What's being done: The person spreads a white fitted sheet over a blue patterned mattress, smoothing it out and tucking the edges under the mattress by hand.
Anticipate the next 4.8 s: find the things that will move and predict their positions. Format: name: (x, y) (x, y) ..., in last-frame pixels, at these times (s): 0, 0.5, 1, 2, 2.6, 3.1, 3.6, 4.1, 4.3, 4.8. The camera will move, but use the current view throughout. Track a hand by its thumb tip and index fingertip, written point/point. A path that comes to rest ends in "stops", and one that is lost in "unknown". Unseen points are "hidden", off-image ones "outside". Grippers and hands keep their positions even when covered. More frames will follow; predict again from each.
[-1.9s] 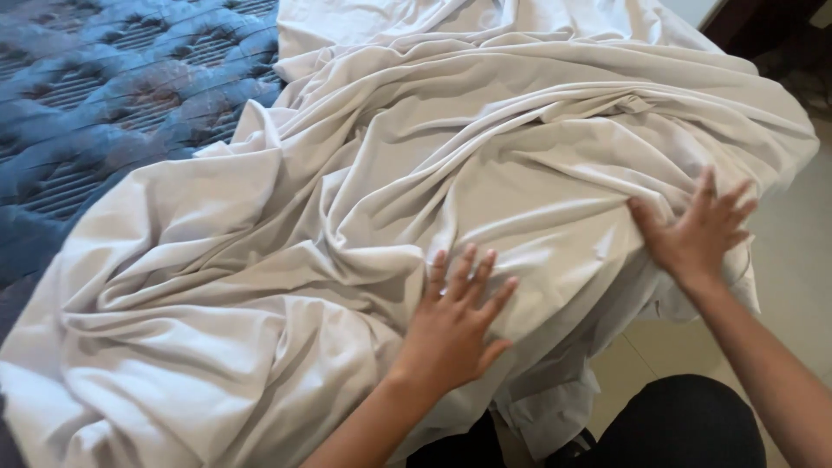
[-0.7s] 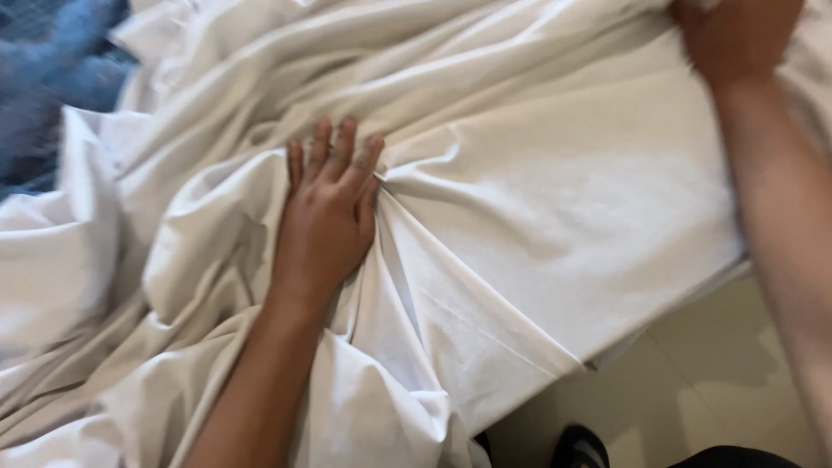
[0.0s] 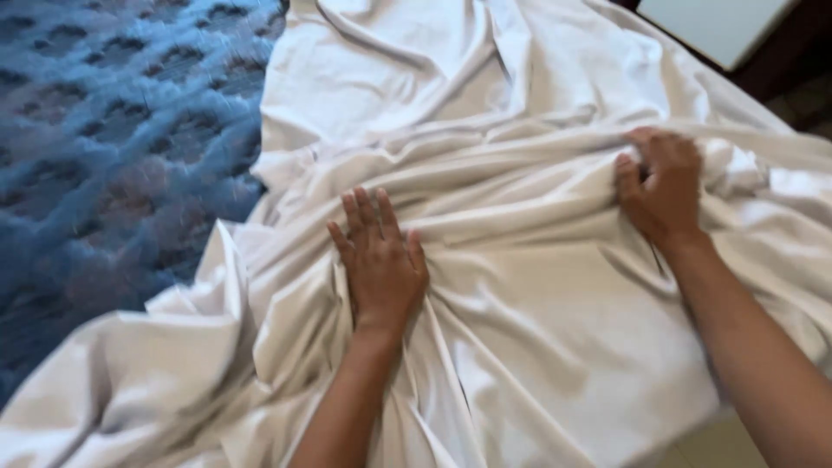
white bed sheet: (449, 214) (457, 176) (459, 176) (432, 206) stops
left hand: (414, 234)/(379, 192) (437, 198)/(399, 153) (418, 205)/(395, 156) outside outside unknown
right hand: (620, 160)/(627, 138) (507, 174)/(511, 132) (499, 198)/(486, 163) outside outside outside unknown

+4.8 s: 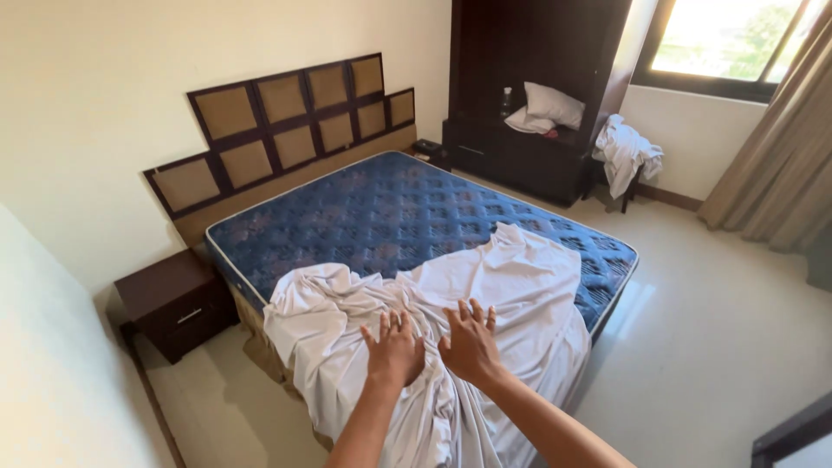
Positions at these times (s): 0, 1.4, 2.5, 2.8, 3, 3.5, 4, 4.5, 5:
left hand: (422, 338)/(403, 311) (572, 360)/(539, 334) (625, 316)/(593, 296) (627, 318)/(597, 298) (620, 322)/(589, 301) (600, 311)/(570, 293) (623, 281)/(594, 268) (627, 279)/(598, 268) (623, 267)/(596, 253)
right hand: (445, 338)/(449, 308) (600, 359)/(594, 326) (648, 310)/(639, 281) (652, 310)/(642, 282) (642, 319)/(632, 291) (629, 305)/(619, 277) (642, 272)/(628, 249) (640, 271)/(626, 248) (651, 253)/(640, 230)

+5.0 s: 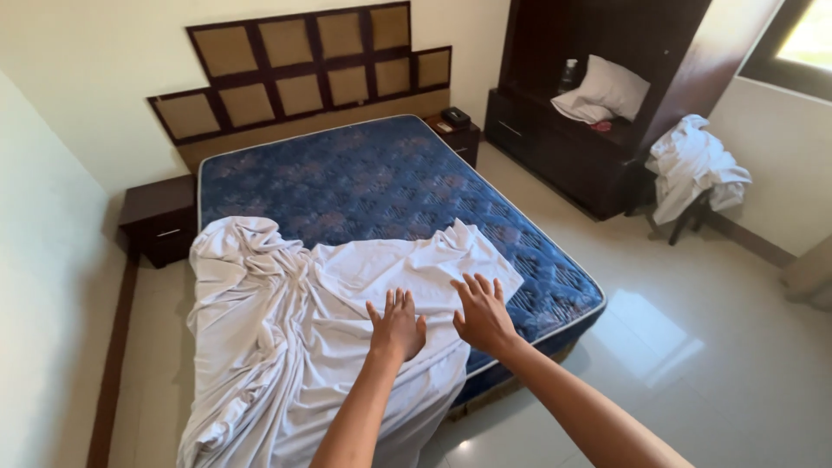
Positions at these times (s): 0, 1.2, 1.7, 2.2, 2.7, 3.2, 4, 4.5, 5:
left hand: (421, 322)/(405, 295) (460, 302)/(437, 282) (456, 302)/(435, 281) (455, 286)/(433, 268) (504, 262)/(481, 246) (501, 256)/(479, 241) (480, 264)/(458, 249) (479, 251)/(458, 243) (454, 289)/(432, 282)
right hand: (457, 316)/(455, 284) (484, 293)/(473, 266) (491, 293)/(482, 265) (489, 279)/(479, 252) (531, 247)/(519, 222) (529, 243)/(517, 218) (515, 251)/(501, 226) (504, 234)/(489, 217) (471, 277)/(454, 263)

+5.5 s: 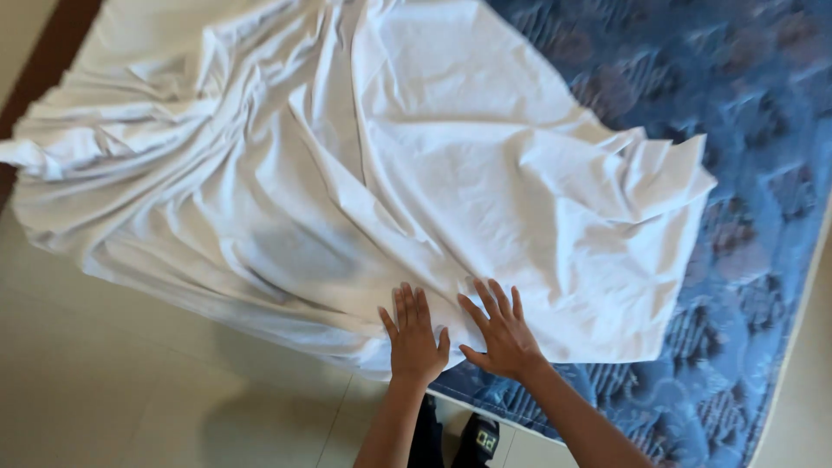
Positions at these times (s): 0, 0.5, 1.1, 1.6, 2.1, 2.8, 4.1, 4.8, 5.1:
white bed sheet: (351, 169) (351, 169) (351, 169) (351, 169) (388, 197) (406, 223) (428, 239) (427, 247) (425, 253)
left hand: (445, 330)/(417, 290) (445, 325)/(419, 292) (447, 324)/(422, 293) (444, 317)/(426, 287) (445, 331)/(430, 307) (523, 362)/(499, 329) (590, 372)/(588, 350) (593, 378)/(590, 349) (597, 396)/(598, 367)
right hand: (462, 347)/(463, 294) (456, 342)/(455, 301) (457, 335)/(455, 303) (458, 330)/(460, 297) (463, 331)/(462, 304) (534, 344)/(527, 330) (604, 353)/(591, 346) (601, 377)/(605, 349) (612, 357)/(609, 335)

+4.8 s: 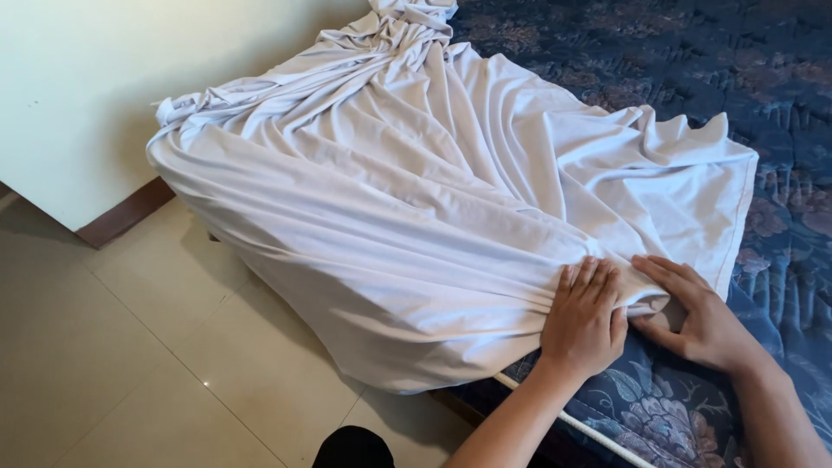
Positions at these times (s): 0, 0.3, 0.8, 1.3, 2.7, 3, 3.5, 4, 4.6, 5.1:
white bed sheet: (435, 195) (433, 202) (412, 193) (400, 169) (425, 178) (434, 176) (438, 203) (424, 214) (422, 213) (450, 223)
left hand: (624, 308)/(614, 269) (628, 316)/(621, 268) (624, 281)/(594, 232) (634, 226)/(611, 192) (457, 307)/(440, 269) (489, 306)/(485, 289) (625, 349)/(605, 323) (579, 358)/(574, 316) (525, 366)/(540, 335) (669, 409)/(671, 362)
right hand: (640, 316)/(634, 266) (659, 308)/(642, 263) (698, 281)/(688, 252) (654, 213)/(659, 208) (461, 317)/(447, 281) (502, 304)/(489, 292) (620, 315)/(620, 314) (666, 296)/(686, 307) (564, 370)/(547, 341) (684, 376)/(671, 354)

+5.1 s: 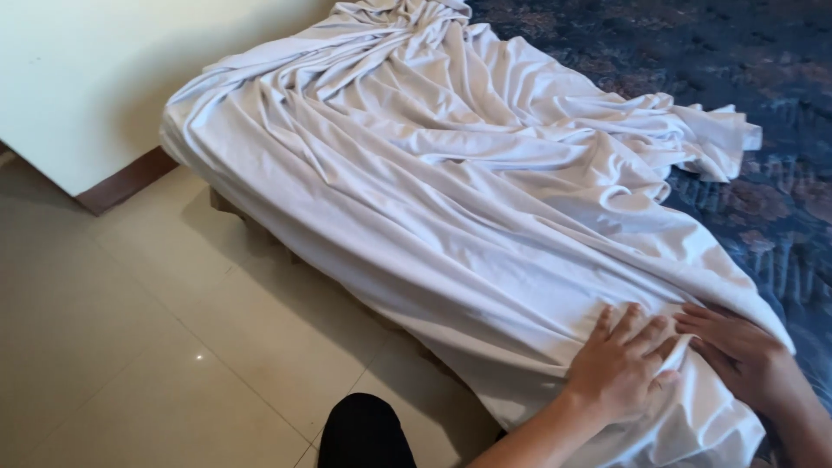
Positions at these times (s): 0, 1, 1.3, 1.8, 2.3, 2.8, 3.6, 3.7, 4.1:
white bed sheet: (462, 202) (460, 183) (466, 178) (442, 199) (448, 183) (471, 194) (468, 205) (482, 201) (479, 190)
left hand: (675, 376)/(678, 334) (475, 275)/(481, 247) (520, 313)/(536, 286) (611, 377)/(619, 320) (652, 410)/(680, 356) outside/(796, 461) (734, 394)/(739, 367) (677, 343)/(684, 307) (651, 347)/(654, 305)
right hand: (690, 347)/(679, 327) (526, 281)/(528, 250) (576, 316)/(562, 270) (710, 372)/(740, 333) (750, 383)/(766, 346) outside outside (804, 405)/(802, 372) (710, 380)/(735, 340)

